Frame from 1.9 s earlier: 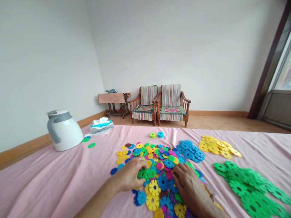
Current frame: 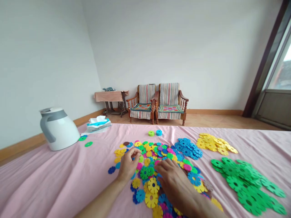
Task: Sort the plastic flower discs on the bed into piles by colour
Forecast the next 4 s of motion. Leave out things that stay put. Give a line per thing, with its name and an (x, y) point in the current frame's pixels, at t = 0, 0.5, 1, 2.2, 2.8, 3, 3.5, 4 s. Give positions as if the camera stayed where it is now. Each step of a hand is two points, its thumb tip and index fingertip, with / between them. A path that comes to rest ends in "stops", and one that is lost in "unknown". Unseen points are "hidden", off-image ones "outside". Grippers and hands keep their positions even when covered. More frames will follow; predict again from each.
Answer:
large green flower disc: (145, 173) (165, 169) (187, 164) hidden hidden hidden hidden hidden
small green flower disc: hidden hidden hidden (170, 180) (114, 139) (91, 142) stops
left hand: (140, 154)/(141, 154) (139, 153)/(140, 154) (139, 153)/(140, 154) (172, 190)/(167, 178) (117, 139)/(116, 142) (109, 139)/(110, 142) (134, 163)/(134, 163) (135, 179)/(138, 170)
right hand: (161, 175)/(156, 175) (148, 179)/(148, 183) (185, 165)/(187, 175) (180, 185)/(175, 187) (178, 180)/(173, 174) stops

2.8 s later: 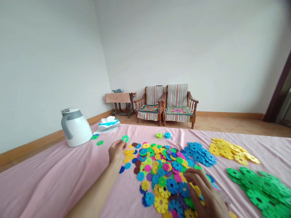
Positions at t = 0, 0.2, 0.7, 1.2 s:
small green flower disc: (125, 139) (104, 141) stops
left hand: (127, 140)/(126, 142) (120, 139)/(120, 142) (144, 164)/(144, 165) (145, 180)/(147, 171)

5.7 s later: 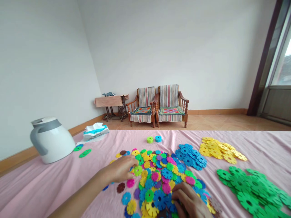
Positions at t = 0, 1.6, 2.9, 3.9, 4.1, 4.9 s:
small lime flower disc: (138, 171) (143, 146) (150, 139) stops
large green flower disc: hidden hidden hidden (155, 177) (170, 197) (264, 183)
left hand: (133, 177)/(135, 173) (142, 152)/(142, 146) (139, 159)/(143, 160) (153, 176)/(154, 180) (168, 196)/(168, 200) (149, 180)/(152, 183)

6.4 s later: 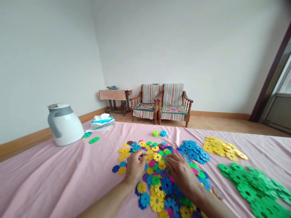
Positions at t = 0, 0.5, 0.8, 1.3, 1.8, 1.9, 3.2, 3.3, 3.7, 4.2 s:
large blue flower disc: (166, 185) (166, 185) (166, 185) (166, 185) (166, 185) (166, 185) (165, 185) (165, 185) (183, 162) (188, 151)
left hand: (143, 157)/(149, 155) (147, 159)/(152, 157) (140, 149)/(144, 147) (129, 143)/(131, 144) (147, 159)/(152, 160) (146, 157)/(150, 157) stops

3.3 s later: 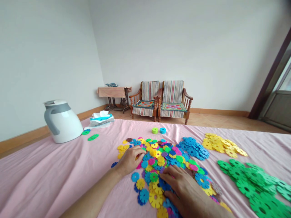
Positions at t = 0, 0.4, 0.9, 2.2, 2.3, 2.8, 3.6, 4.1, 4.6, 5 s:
large blue flower disc: (164, 182) (182, 159) (187, 148) hidden hidden hidden hidden hidden hidden hidden
large blue flower disc: hidden hidden hidden hidden hidden hidden (170, 165) (169, 165) (189, 146) hidden
right hand: (166, 192)/(160, 186) (182, 156)/(180, 158) (189, 152)/(186, 153) (197, 144)/(194, 145) (195, 146)/(193, 145) (175, 168)/(172, 162) (197, 146)/(194, 142) (169, 171)/(164, 163) (190, 145)/(188, 146) (186, 152)/(182, 151)

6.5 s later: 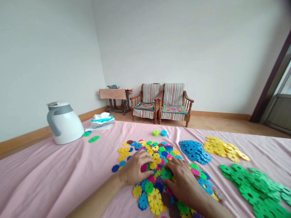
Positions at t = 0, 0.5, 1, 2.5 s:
large green flower disc: (166, 174) (195, 162) hidden hidden
left hand: (155, 174)/(156, 163) (150, 163)/(153, 164) (152, 171)/(160, 167) (164, 184)/(165, 164)
right hand: (167, 180)/(165, 172) (191, 155)/(188, 159) (230, 158)/(227, 158) (167, 171)/(169, 180)

